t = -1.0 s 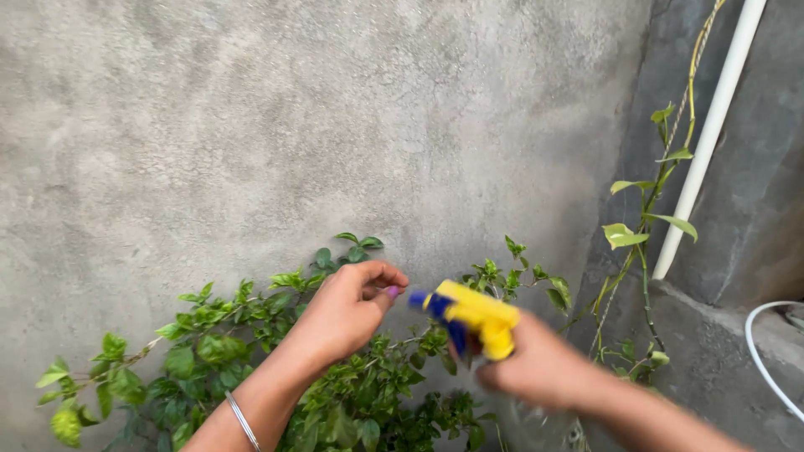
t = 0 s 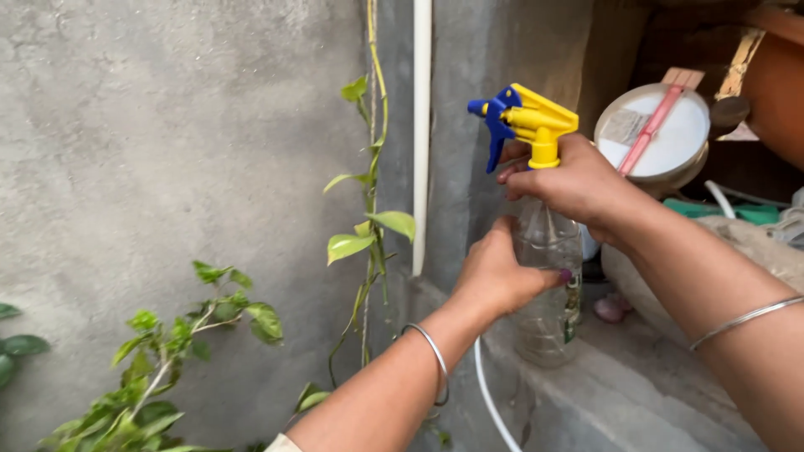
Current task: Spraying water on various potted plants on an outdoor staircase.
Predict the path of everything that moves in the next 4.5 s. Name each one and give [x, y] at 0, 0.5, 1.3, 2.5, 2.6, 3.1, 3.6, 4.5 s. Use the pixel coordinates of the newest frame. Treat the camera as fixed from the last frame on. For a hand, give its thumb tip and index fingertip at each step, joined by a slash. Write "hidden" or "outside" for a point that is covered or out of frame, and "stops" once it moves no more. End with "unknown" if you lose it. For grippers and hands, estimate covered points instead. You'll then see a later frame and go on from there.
clear spray bottle with yellow and blue trigger: [545, 232] [562, 231] [564, 245] hidden hidden hidden hidden hidden
left hand: [567, 277]/[519, 221] [591, 262]/[528, 225] [587, 281]/[516, 207] outside outside outside outside outside
right hand: [512, 184]/[505, 162] [535, 178]/[574, 136] [537, 199]/[567, 179] outside outside outside/[9, 434] outside/[153, 434] [209, 449]/[196, 442]

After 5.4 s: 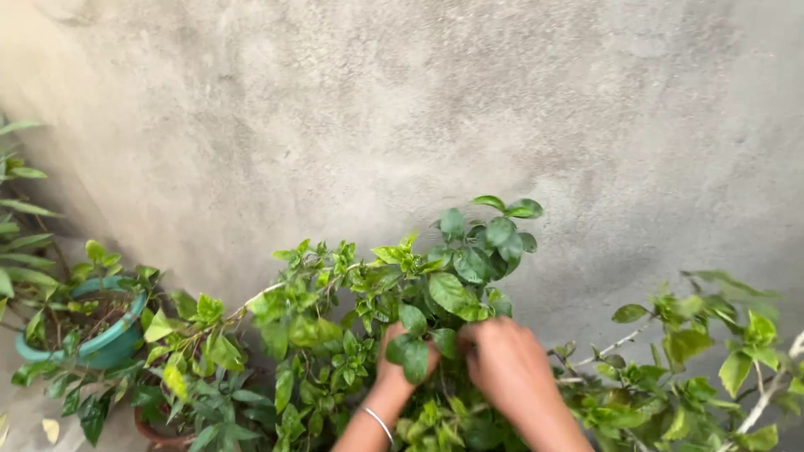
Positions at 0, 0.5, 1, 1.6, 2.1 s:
left hand: [434, 334]/[426, 328] [413, 332]/[402, 332] [443, 323]/[436, 316] [424, 320]/[414, 311] [395, 315]/[398, 307]
right hand: [477, 353]/[465, 341] [439, 313]/[444, 308] [455, 320]/[452, 308] [438, 327]/[433, 320] [433, 324]/[433, 315]

